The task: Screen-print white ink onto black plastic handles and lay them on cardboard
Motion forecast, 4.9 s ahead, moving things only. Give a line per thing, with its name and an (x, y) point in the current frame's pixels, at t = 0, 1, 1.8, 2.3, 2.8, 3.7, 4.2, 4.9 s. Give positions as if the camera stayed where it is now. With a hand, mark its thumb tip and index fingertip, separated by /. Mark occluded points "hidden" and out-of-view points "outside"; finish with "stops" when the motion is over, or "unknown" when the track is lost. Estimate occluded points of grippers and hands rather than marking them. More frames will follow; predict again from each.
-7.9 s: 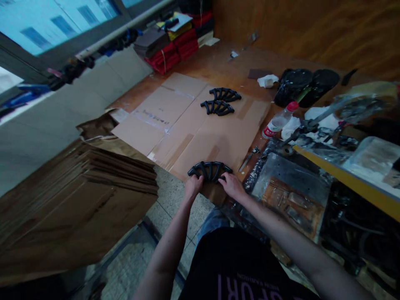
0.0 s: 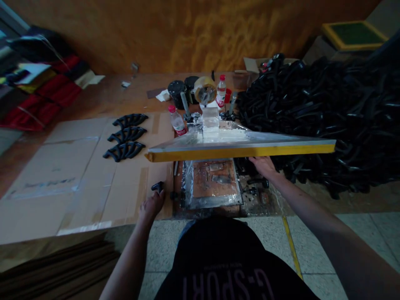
aluminium screen-printing frame: (227, 144) (227, 172) (222, 171) (225, 172) (240, 141) (236, 144) (241, 141) (222, 172)
small squeegee: (211, 120) (211, 120) (213, 176) (213, 142) (210, 121) (210, 121) (210, 121) (214, 149)
black plastic handle: hidden hidden hidden hidden (215, 173) (153, 194) (149, 194) (149, 194)
black plastic handle: hidden hidden hidden hidden hidden (245, 174) (212, 174) hidden
left hand: (165, 192)/(161, 198) (185, 177)/(191, 174) (194, 185)/(191, 175) (188, 180)/(188, 171) (182, 157)/(192, 155) (156, 194)/(153, 198) (170, 139)/(179, 142) (194, 182)/(190, 171)

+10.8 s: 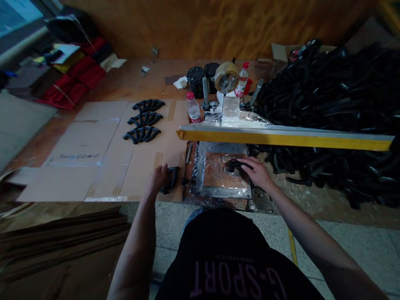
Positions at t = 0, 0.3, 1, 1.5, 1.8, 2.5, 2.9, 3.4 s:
aluminium screen-printing frame: (259, 134) (260, 133) (234, 164) (234, 164) (236, 165) (255, 124) stops
small squeegee: (231, 109) (231, 109) (224, 151) (224, 177) (229, 137) (232, 109) stops
black plastic handle: (167, 177) (167, 177) (167, 177) (167, 177) (167, 177) (167, 177) (167, 177) (159, 181)
black plastic handle: (159, 181) (159, 181) (159, 181) (159, 181) (159, 181) (159, 181) (159, 181) (152, 187)
black plastic handle: (174, 182) (154, 187) (154, 187) (154, 187) (154, 187) (154, 187) (154, 187) (146, 195)
black plastic handle: (238, 165) (227, 166) hidden hidden hidden (227, 165) (179, 188) (172, 170)
right hand: (245, 166)/(239, 160) (231, 172)/(227, 165) (229, 157)/(228, 156) (234, 176)/(228, 175) (229, 142)/(226, 126) (235, 165)/(235, 167) (182, 189)/(181, 190) (165, 181)/(171, 176)

